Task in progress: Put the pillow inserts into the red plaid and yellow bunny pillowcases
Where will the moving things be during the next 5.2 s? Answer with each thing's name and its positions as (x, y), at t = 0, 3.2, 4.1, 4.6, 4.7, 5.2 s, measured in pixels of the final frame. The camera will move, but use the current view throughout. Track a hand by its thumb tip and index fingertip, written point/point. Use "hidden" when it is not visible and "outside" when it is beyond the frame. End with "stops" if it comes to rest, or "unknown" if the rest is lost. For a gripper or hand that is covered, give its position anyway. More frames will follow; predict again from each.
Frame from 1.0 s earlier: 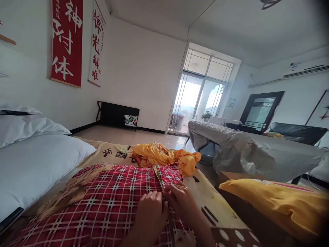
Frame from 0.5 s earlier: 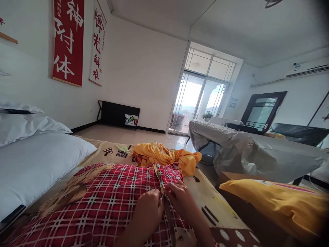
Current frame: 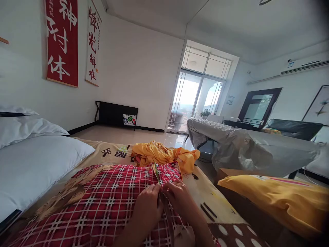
left hand: (159, 199)/(163, 193) (171, 222)/(170, 229) (163, 193)/(174, 188) (164, 197)/(171, 193) (166, 198)/(174, 193) (162, 199)/(172, 198)
right hand: (165, 188)/(163, 193) (165, 185)/(165, 190) (167, 190)/(167, 198) (170, 208)/(170, 218) (171, 206)/(170, 214) (170, 200)/(168, 205)

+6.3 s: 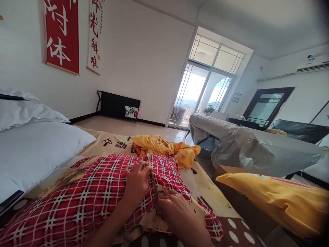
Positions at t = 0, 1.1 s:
red plaid pillow: (113, 196) (122, 196)
left hand: (147, 170)/(153, 171) (132, 164)/(133, 158)
right hand: (163, 205)/(162, 216) (150, 190)/(158, 198)

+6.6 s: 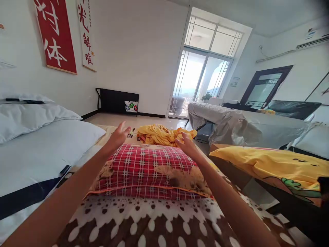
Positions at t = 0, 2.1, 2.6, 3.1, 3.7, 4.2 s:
red plaid pillow: (149, 172) (145, 187) (147, 185) (149, 182) stops
right hand: (176, 139)/(180, 132) (218, 202)/(222, 212) unknown

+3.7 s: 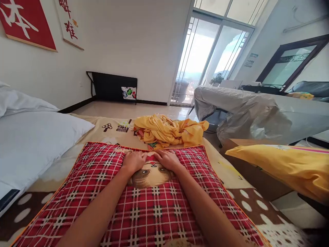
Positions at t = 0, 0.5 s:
red plaid pillow: (148, 202) (147, 195)
left hand: (146, 154)/(143, 156) (102, 157)/(106, 154)
right hand: (156, 153)/(155, 152) (190, 159)/(186, 154)

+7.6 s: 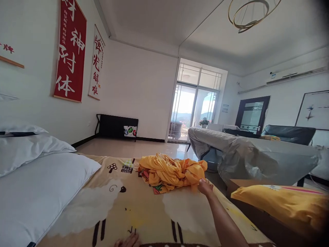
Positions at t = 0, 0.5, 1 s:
yellow bunny pillowcase: hidden (202, 176) (250, 189)

